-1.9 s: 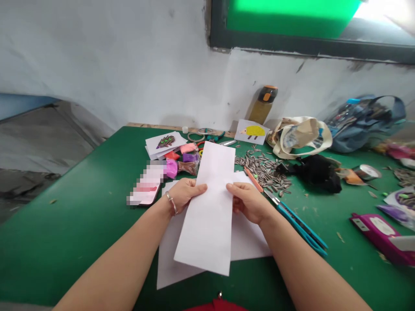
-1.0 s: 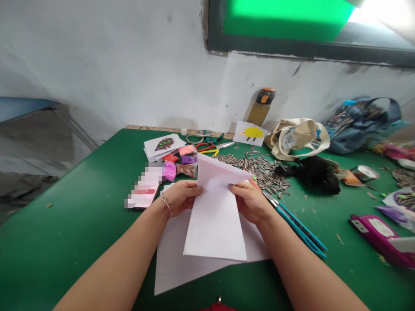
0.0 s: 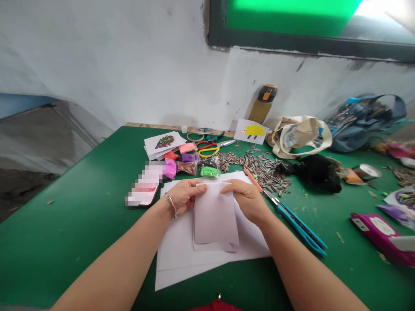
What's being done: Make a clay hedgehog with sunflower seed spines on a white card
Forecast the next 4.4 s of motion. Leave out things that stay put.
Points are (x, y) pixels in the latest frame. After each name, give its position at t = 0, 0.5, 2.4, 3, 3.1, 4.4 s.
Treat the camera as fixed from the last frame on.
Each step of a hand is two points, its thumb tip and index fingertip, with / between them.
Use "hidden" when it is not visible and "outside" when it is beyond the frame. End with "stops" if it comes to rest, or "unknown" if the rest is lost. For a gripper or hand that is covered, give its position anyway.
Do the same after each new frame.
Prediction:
folded white paper card: (215, 213) (212, 213) (220, 194) (208, 203) (209, 203) (211, 176)
left hand: (212, 187)/(208, 189) (211, 184)/(207, 186) (214, 195)/(210, 195) unknown
right hand: (232, 191)/(221, 193) (229, 193)/(217, 192) (247, 169)/(241, 178) (233, 192)/(238, 199) (231, 190)/(238, 198) (233, 180)/(228, 185)

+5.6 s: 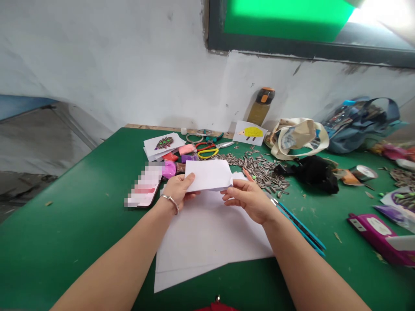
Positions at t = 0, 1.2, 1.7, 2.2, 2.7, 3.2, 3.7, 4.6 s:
folded white paper card: (209, 175) (211, 174) (213, 174) (218, 181) (222, 185) (219, 187) (220, 184) (222, 183)
left hand: (197, 174)/(196, 179) (201, 172)/(198, 179) (202, 174)/(201, 181) (207, 180)/(204, 186) (211, 183)/(206, 189) (211, 187)/(210, 188) unknown
right hand: (228, 189)/(224, 188) (240, 177)/(232, 180) (238, 179)/(238, 187) (241, 175)/(239, 181) (241, 175)/(238, 179) (229, 186)/(224, 184) (241, 176)/(237, 182) (236, 180)/(234, 180)

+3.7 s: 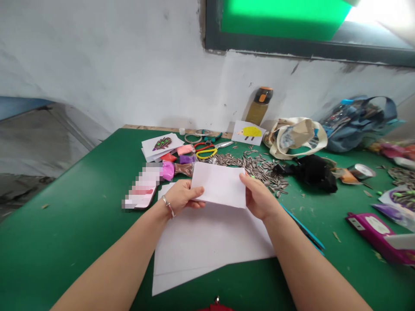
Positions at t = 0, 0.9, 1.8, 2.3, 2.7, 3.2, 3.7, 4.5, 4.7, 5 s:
folded white paper card: (219, 185) (220, 183) (214, 191) (224, 179) (230, 175) (230, 175) (228, 174) (229, 175) (227, 172) (223, 169)
right hand: (239, 176)/(235, 182) (235, 181)/(233, 180) (227, 183)/(233, 195) unknown

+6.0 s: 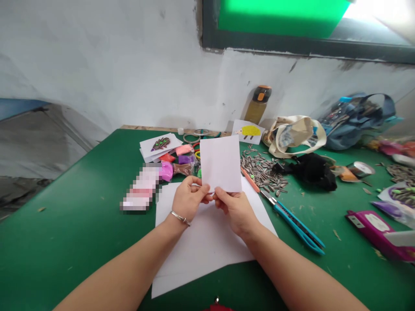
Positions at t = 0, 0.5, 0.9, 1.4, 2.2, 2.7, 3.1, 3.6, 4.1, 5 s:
folded white paper card: (220, 163) (217, 162) (212, 168) (212, 172) (221, 192) (218, 196) (219, 198) (213, 188) (208, 181) (211, 175)
left hand: (212, 184)/(202, 184) (211, 182)/(199, 172) (211, 186)/(205, 183) (203, 180)/(199, 182) (210, 185)/(202, 195) (205, 179)/(198, 192) (203, 179)/(196, 191) (196, 175)/(193, 183) (189, 171)/(189, 176) (191, 172)/(188, 180)
right hand: (217, 189)/(214, 195) (229, 181)/(228, 189) (227, 182)/(229, 190) (220, 190)/(223, 197) (232, 178)/(234, 190) (228, 181)/(241, 194) (228, 181)/(244, 193) (229, 192)/(225, 193) (212, 201)/(208, 204) (217, 198)/(222, 210)

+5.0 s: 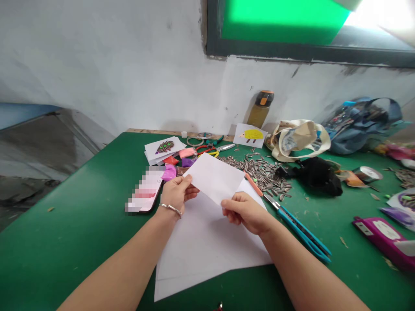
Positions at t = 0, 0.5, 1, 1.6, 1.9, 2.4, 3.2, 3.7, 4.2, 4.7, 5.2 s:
folded white paper card: (215, 178) (219, 177) (217, 192) (221, 201) stops
blue utility knife: (300, 229) (300, 229) (300, 229) (300, 229) (300, 229) (274, 204) (267, 237) (260, 232) (257, 227) (255, 220) (254, 214)
left hand: (195, 174)/(192, 182) (196, 175)/(192, 181) (190, 178)/(190, 180) (226, 218)/(227, 201) (227, 217)/(227, 200) (228, 216)/(227, 200) (230, 220)/(227, 200) (230, 218)/(227, 200) (232, 222)/(230, 201) (233, 223)/(230, 201) unknown
right hand: (221, 201)/(226, 213) (238, 181)/(245, 196) (235, 182)/(245, 195) (238, 190)/(234, 192) (284, 211)/(287, 204) (276, 210)/(271, 198) (279, 248)/(266, 236) (268, 241)/(258, 229) (264, 236)/(258, 221) (261, 230)/(256, 215) (257, 221)/(253, 208)

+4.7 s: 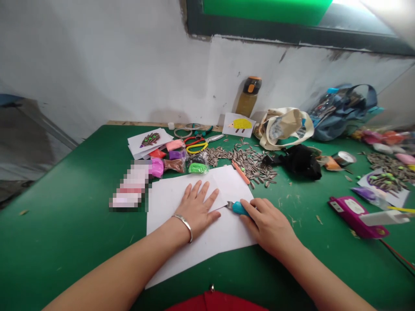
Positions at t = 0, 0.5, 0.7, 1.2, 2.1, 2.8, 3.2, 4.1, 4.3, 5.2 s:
blue utility knife: (239, 208) (238, 203) (238, 203) (236, 201) (234, 201) (233, 197) (234, 199) (234, 194) (234, 196) (226, 189)
right hand: (246, 216)/(241, 203) (243, 209)/(239, 197) (242, 208)/(239, 196) (242, 209)/(239, 196) (240, 208)/(237, 196) (238, 203)/(235, 192) (241, 207)/(238, 194) (239, 201)/(236, 189) (239, 202)/(236, 191) (231, 195)/(229, 184)

